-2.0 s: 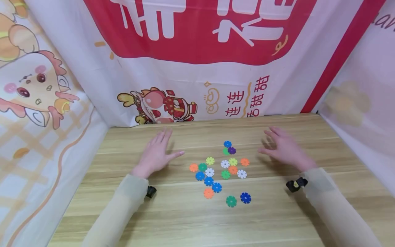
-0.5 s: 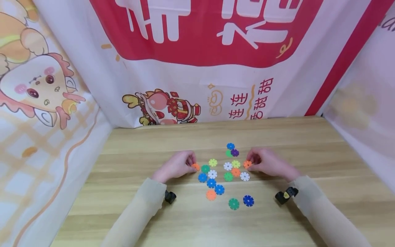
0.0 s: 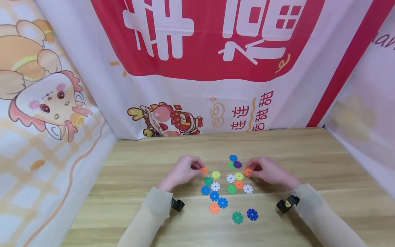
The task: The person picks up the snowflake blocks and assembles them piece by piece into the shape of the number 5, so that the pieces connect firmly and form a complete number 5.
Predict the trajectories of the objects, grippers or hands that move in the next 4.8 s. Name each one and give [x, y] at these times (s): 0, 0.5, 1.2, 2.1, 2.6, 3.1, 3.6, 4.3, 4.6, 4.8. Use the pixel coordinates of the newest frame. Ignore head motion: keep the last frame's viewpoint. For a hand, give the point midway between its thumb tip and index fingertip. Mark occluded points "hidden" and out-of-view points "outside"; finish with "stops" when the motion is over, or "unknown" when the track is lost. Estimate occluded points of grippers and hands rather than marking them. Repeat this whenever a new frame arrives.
orange snowflake block: [204, 170] [209, 159] [212, 157] [217, 158] [219, 162] [220, 159] [224, 161] stops
orange snowflake block: [248, 172] [238, 159] [227, 155] [224, 158] [225, 161] [226, 158] [232, 160] [235, 160] stops
left hand: [202, 170] [206, 159] [210, 158] [214, 159] [216, 162] [217, 161] [216, 163] [214, 174] stops
right hand: [244, 171] [235, 159] [225, 153] [222, 155] [223, 159] [224, 156] [227, 161] [230, 160] stops

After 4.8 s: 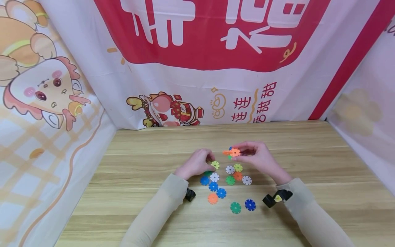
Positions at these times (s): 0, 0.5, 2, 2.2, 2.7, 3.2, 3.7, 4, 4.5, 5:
yellow snowflake block: [215, 165] [215, 160] [219, 158] [219, 158] [219, 158] [218, 158] [223, 155] stops
left hand: [213, 165] [212, 158] [214, 156] [214, 155] [214, 155] [214, 155] [210, 156] [208, 166] [207, 170] [206, 170]

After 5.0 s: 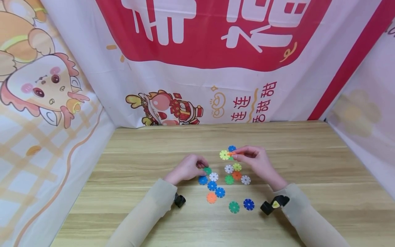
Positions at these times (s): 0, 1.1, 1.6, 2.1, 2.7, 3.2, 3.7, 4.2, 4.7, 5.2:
orange snowflake block: [232, 154] [232, 154] [233, 154] [232, 155] [230, 157] [231, 158] [232, 160] [232, 162] [231, 163] [239, 157]
orange snowflake block: hidden [240, 153] [240, 153] [240, 154] [237, 156] [237, 158] [238, 161] [239, 161] [237, 163] [246, 157]
yellow snowflake block: [225, 155] [225, 156] [225, 156] [224, 157] [223, 159] [223, 159] [224, 162] [224, 163] [223, 164] [231, 157]
green snowflake block: [207, 171] [208, 170] [209, 161] [212, 158] [214, 160] [215, 160] [217, 161] [216, 163] [217, 165] [223, 157]
left hand: [205, 170] [206, 169] [207, 160] [209, 158] [210, 159] [212, 160] [213, 161] [213, 164] [214, 165] [211, 163]
right hand: [230, 154] [231, 155] [231, 155] [230, 155] [229, 157] [225, 157] [222, 161] [222, 163] [221, 164] [229, 157]

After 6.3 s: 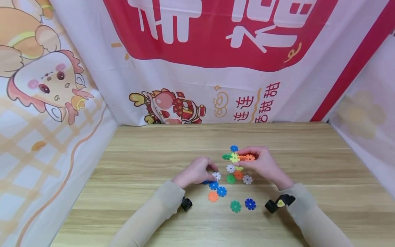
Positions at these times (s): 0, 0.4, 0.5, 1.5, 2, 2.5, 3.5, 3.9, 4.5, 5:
white snowflake block: [217, 176] [216, 176] [216, 175] [216, 161] [218, 160] [218, 162] [219, 162] [221, 162] [224, 159] [224, 158]
left hand: [215, 175] [214, 175] [214, 175] [214, 159] [215, 157] [215, 158] [217, 158] [218, 158] [205, 174] [202, 179]

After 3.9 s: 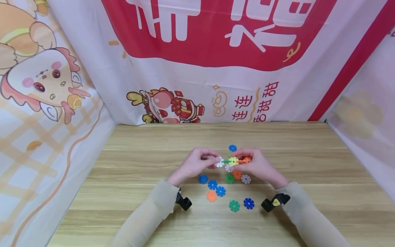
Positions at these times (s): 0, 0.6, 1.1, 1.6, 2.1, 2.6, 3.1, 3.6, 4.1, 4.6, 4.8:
orange snowflake block: [241, 161] [244, 161] [245, 160] [246, 161] [245, 161] [245, 160] [242, 161] [239, 164] [236, 168] [236, 172] [234, 174]
orange snowflake block: [247, 160] [251, 160] [251, 160] [252, 160] [251, 160] [250, 160] [247, 161] [244, 167] [240, 174] [240, 179] [236, 181]
white snowflake block: [220, 162] [222, 159] [222, 158] [223, 158] [223, 157] [222, 155] stops
blue snowflake block: [203, 179] [203, 179] [203, 179] [204, 179] [204, 178] [210, 166] [214, 159] [215, 157] stops
left hand: [216, 158] [204, 174] [201, 178] [201, 179] [200, 177] [207, 167] [210, 160] [211, 158] stops
right hand: [227, 161] [230, 160] [231, 160] [231, 159] [230, 159] [230, 158] [228, 159] [223, 159] [226, 153] stops

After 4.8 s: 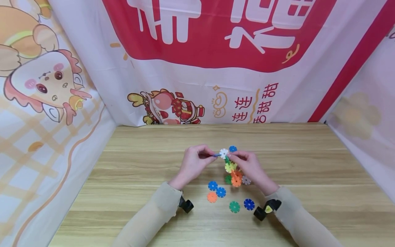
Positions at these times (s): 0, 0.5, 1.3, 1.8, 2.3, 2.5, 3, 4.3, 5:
orange snowflake block: [234, 174] [232, 179] [232, 181] [231, 181] [231, 183] [232, 183] [237, 177] stops
orange snowflake block: [236, 181] [233, 185] [234, 187] [233, 188] [233, 190] [233, 190] [237, 185] stops
green snowflake block: [227, 161] [227, 164] [226, 166] [227, 166] [228, 165] [228, 165] [235, 161] stops
white snowflake block: [223, 154] [224, 156] [224, 158] [224, 158] [225, 159] [226, 158] [233, 153] stops
blue snowflake block: [217, 155] [217, 158] [217, 159] [218, 160] [219, 159] [220, 159] [225, 154] stops
left hand: [213, 156] [213, 158] [214, 160] [214, 160] [216, 160] [217, 160] [215, 168] [211, 186] [210, 186]
right hand: [224, 155] [224, 153] [223, 155] [224, 156] [224, 156] [225, 156] [232, 151] stops

